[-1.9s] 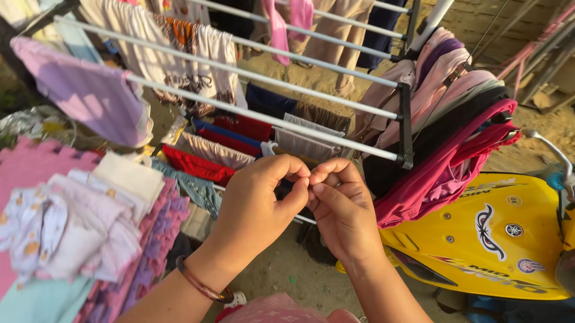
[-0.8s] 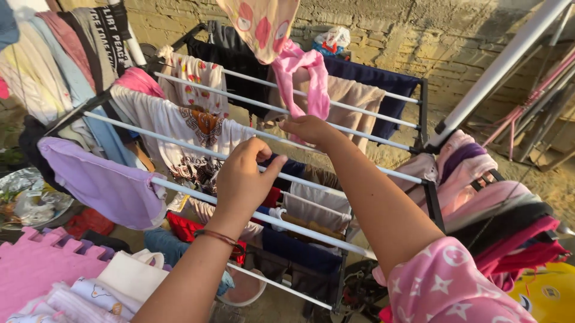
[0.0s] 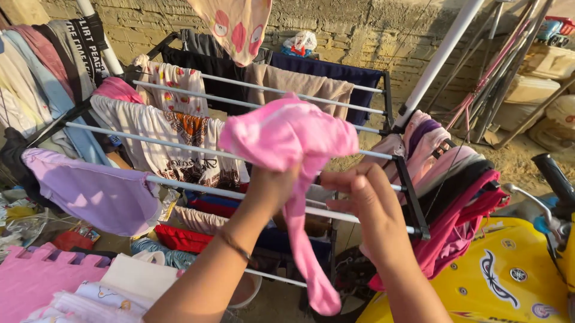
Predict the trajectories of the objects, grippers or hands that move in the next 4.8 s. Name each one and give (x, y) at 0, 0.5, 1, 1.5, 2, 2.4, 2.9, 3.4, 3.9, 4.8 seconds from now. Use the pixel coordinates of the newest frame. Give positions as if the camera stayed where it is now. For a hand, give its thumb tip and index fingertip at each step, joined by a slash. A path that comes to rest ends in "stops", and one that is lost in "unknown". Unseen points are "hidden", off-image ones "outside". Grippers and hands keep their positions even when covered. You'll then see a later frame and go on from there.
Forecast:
small bright pink garment: (287, 139) (240, 207) (285, 226) (309, 269) (358, 224) outside (278, 310) (257, 321) (263, 321) outside
left hand: (302, 158)/(303, 148) (283, 256)/(280, 230) (259, 193)/(268, 189) (264, 200)/(258, 211) (366, 279)/(361, 291) (292, 322)/outside outside/(269, 309) (262, 317)/(243, 304) outside/(258, 305) outside
right hand: (349, 181)/(340, 181) (303, 278)/(314, 209) (312, 296)/(308, 279) outside (345, 283)/(330, 265) outside (300, 310)/(291, 305) outside outside outside

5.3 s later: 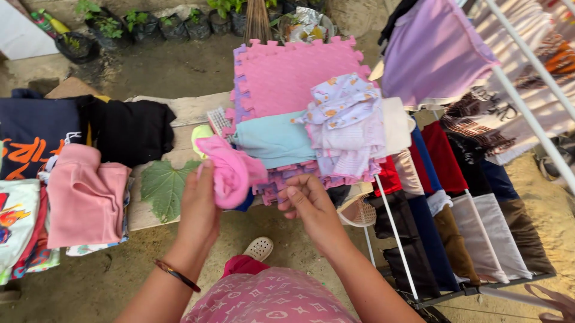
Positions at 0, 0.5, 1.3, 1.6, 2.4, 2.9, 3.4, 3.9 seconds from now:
small bright pink garment: (229, 172) (172, 122) (174, 142) (174, 142) hidden hidden hidden hidden
left hand: (211, 162)/(225, 163) (159, 121)/(157, 120) (325, 122)/(324, 107) (468, 196)/(473, 191) outside unknown
right hand: (292, 189)/(289, 186) (273, 189)/(271, 180) (376, 172)/(360, 178) outside/(566, 257) outside unknown

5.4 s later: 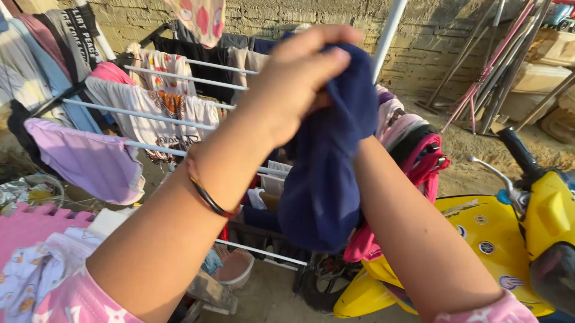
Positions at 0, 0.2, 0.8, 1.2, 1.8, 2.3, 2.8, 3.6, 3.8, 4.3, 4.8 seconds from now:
navy Batman shorts: (328, 153) (294, 164) (306, 131) (302, 106) (319, 120) (304, 161) (300, 161) (325, 154) (361, 156) (354, 102) (343, 82)
left hand: (340, 56)/(355, 39) (238, 40)/(241, 25) (291, 85)/(277, 90) (297, 87)/(308, 116) (240, 54)/(257, 65) (359, 125)/(366, 147) (342, 111)/(353, 141) (379, 115)/(380, 90) (367, 133)/(368, 116) (311, 45)/(300, 24) outside
right hand: (308, 99)/(293, 90) (292, 80)/(274, 73) (374, 37)/(375, 40) (325, 53)/(338, 42) (476, 111)/(502, 108) (315, 102)/(289, 102) (304, 119)/(285, 113) (373, 120)/(376, 74) (407, 98)/(412, 83) (447, 91)/(475, 68) (469, 34)/outside

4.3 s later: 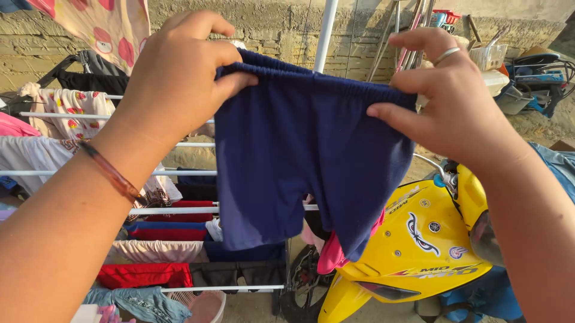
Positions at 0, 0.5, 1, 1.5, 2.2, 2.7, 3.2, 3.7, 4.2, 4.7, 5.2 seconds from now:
navy Batman shorts: (310, 148) (299, 133) (262, 139) (289, 118) (270, 232) outside hidden hidden hidden hidden hidden
left hand: (250, 82)/(236, 63) (246, 38)/(247, 4) (225, 51)/(229, 71) (283, 83)/(253, 36) (243, 195)/(252, 182) outside unknown
right hand: (380, 111)/(398, 90) (387, 61)/(387, 32) (324, 62)/(323, 63) (300, 34)/outside (310, 195)/(292, 153) outside outside unknown

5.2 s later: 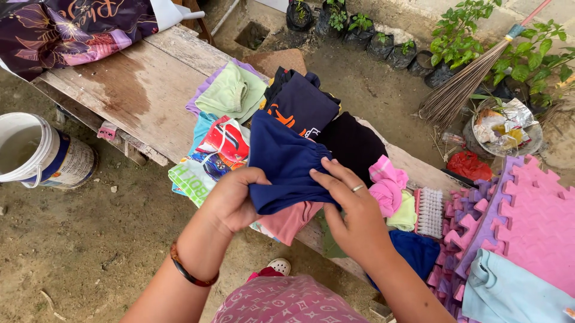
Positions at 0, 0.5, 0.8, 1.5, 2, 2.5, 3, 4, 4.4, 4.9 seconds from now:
navy Batman shorts: (286, 163) (229, 75) (237, 94) (231, 90) (233, 90) (233, 90) hidden hidden hidden hidden
left hand: (267, 182)/(288, 175) (208, 92)/(221, 55) (208, 96)/(202, 64) (228, 113)/(236, 90) (298, 118)/(302, 112) (391, 173)/(394, 176) outside unknown
right hand: (330, 205)/(315, 174) (325, 212)/(317, 193) (334, 215)/(325, 195) (335, 208)/(327, 191) (356, 183)/(345, 179) (477, 242)/(446, 225) outside unknown

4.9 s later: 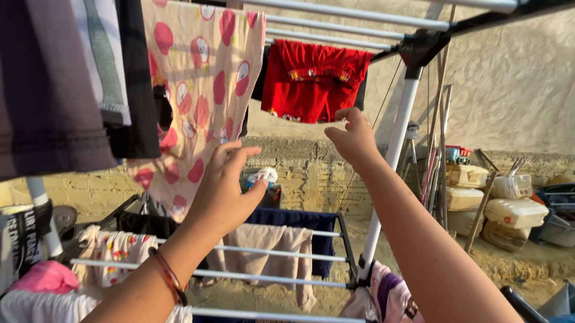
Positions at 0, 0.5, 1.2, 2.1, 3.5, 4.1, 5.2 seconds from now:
red cartoon-print shorts: (314, 81) (306, 80) (334, 67) outside outside outside outside
left hand: (263, 181)/(255, 150) (262, 167)/(258, 140) (319, 123)/(332, 82) (331, 288)/(336, 283) outside outside outside
right hand: (328, 129)/(340, 113) (333, 73)/(338, 69) (341, 128)/(357, 118) (331, 278)/(351, 289) outside outside outside

